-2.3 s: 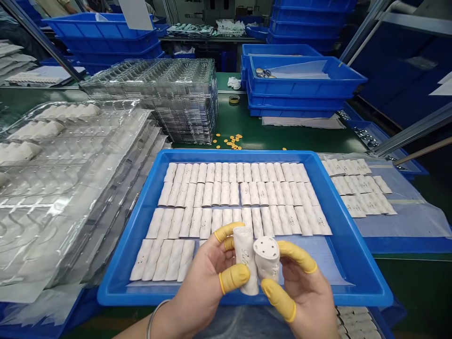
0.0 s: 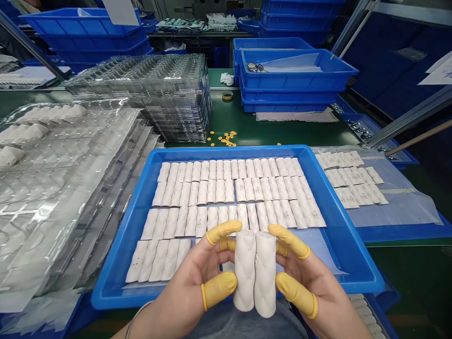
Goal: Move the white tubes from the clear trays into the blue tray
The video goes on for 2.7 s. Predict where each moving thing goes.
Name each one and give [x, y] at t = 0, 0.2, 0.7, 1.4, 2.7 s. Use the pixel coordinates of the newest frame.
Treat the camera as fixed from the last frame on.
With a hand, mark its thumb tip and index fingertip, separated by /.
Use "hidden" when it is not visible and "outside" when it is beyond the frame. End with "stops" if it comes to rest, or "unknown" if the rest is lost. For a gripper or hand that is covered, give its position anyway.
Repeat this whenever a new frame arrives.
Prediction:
white quilted tube: [266, 274] [265, 276] [287, 285] [261, 279] [261, 272]
left hand: [237, 275]/[239, 226] [241, 287]/[241, 228] [243, 288]/[239, 230] [240, 282]/[243, 227] [237, 277]/[241, 229]
right hand: [282, 270]/[271, 227] [278, 277]/[270, 229] [300, 302]/[284, 239] [273, 275]/[265, 232] [274, 275]/[267, 229]

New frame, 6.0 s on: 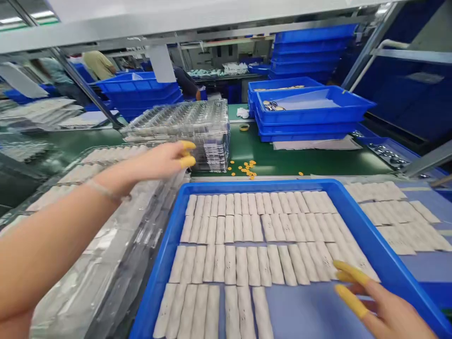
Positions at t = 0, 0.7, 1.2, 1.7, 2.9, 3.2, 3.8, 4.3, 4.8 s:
white quilted tube: [246, 314] [246, 314] [258, 311] [259, 312] outside outside outside outside outside
white quilted tube: [263, 315] [263, 315] [276, 315] [281, 304] outside outside outside [315, 337] outside
left hand: [196, 164]/[197, 154] outside/[266, 330] outside/[271, 335] outside/[275, 326] outside/[292, 309] outside/[290, 300] outside/[290, 288] [293, 331]/[291, 284] [293, 336]/[297, 290]
right hand: [332, 293]/[322, 272] [288, 338]/[279, 326] outside/[279, 320] [287, 335]/[282, 328] outside/[308, 296] outside/[318, 294] outside/[316, 284] outside/[313, 280] outside/[320, 289]

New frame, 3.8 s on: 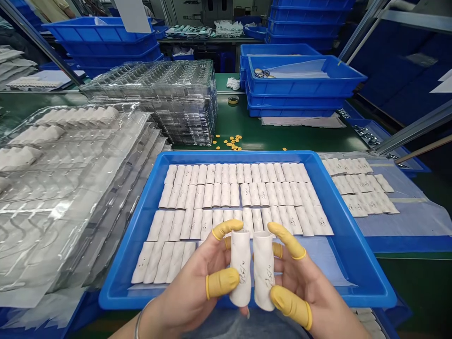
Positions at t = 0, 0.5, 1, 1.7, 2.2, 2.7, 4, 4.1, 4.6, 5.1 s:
white quilted tube: [240, 268] [245, 268] [245, 273] [244, 275] [246, 273] [248, 275] [245, 273] [243, 271] [243, 269] [235, 268]
white quilted tube: [263, 271] [265, 267] [267, 272] [267, 276] [267, 275] [269, 277] [266, 273] [265, 271] [269, 274] [277, 274]
left hand: [242, 271]/[244, 226] [241, 257]/[248, 226] [238, 260]/[250, 228] [238, 272]/[244, 226] [244, 280]/[245, 227] [241, 278]/[245, 229] [239, 271]/[241, 228] [235, 264]/[240, 225] [243, 278]/[250, 252] [238, 275]/[244, 254]
right hand: [276, 288]/[268, 224] [284, 280]/[267, 221] [286, 286]/[271, 226] [284, 288]/[274, 232] [283, 288]/[269, 227] [290, 282]/[276, 231] [280, 277]/[270, 230] [280, 272]/[272, 229] [261, 285]/[258, 261] [276, 286]/[279, 265]

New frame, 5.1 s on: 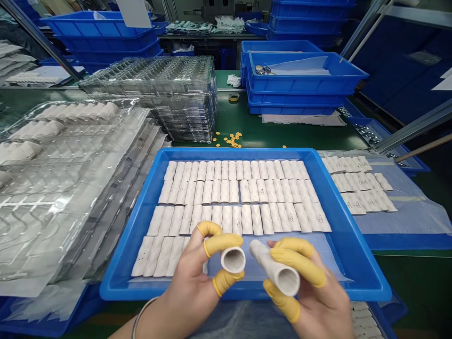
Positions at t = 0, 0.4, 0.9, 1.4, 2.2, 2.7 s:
white quilted tube: [232, 259] [240, 248] [241, 261] [242, 271] stops
white quilted tube: [274, 267] [276, 253] [263, 264] [262, 271] [261, 267] [259, 267]
left hand: [236, 266]/[242, 245] [243, 252]/[238, 238] [237, 277]/[231, 220] [240, 290]/[237, 227] [235, 272]/[237, 222] [237, 278]/[239, 225]
right hand: [273, 277]/[275, 256] [278, 264]/[292, 252] [273, 281]/[272, 226] [271, 280]/[263, 227] [279, 268]/[269, 223] [273, 273]/[265, 224]

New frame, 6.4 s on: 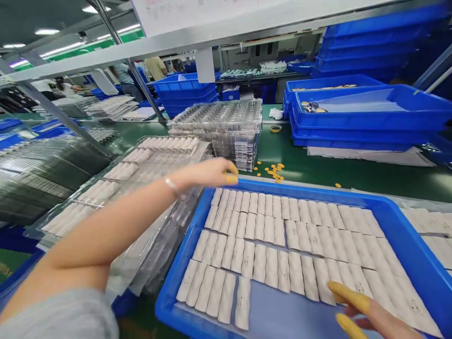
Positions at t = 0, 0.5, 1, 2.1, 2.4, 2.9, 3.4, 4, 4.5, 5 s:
white quilted tube: [243, 302] [243, 302] [252, 309] [249, 295] [263, 335] outside outside outside outside outside
white quilted tube: [227, 298] [227, 298] [227, 298] [235, 282] [252, 303] outside outside [291, 335] outside outside
left hand: [236, 181]/[234, 177] [254, 319]/[246, 296] [258, 316]/[243, 310] [257, 308]/[246, 302] [282, 331]/outside outside outside/[291, 287] [288, 330]/[281, 282] outside/[293, 292] outside/[300, 294]

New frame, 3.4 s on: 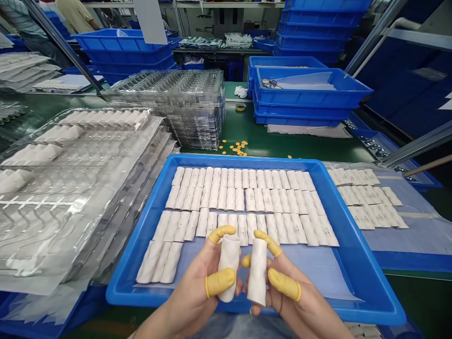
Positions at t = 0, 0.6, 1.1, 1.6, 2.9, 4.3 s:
white quilted tube: [258, 271] [254, 270] [251, 272] [257, 275] [265, 275] [265, 277]
white quilted tube: [228, 268] [223, 264] [232, 269] [236, 273] [243, 271] [245, 276]
left hand: [237, 270]/[236, 233] [227, 264]/[228, 232] [237, 276]/[237, 236] [236, 280]/[239, 235] [240, 272]/[244, 231] [243, 281]/[243, 233]
right hand: [267, 268]/[253, 234] [259, 268]/[253, 236] [253, 270]/[247, 235] [265, 270]/[257, 233] [274, 271]/[262, 231] [274, 277]/[263, 233]

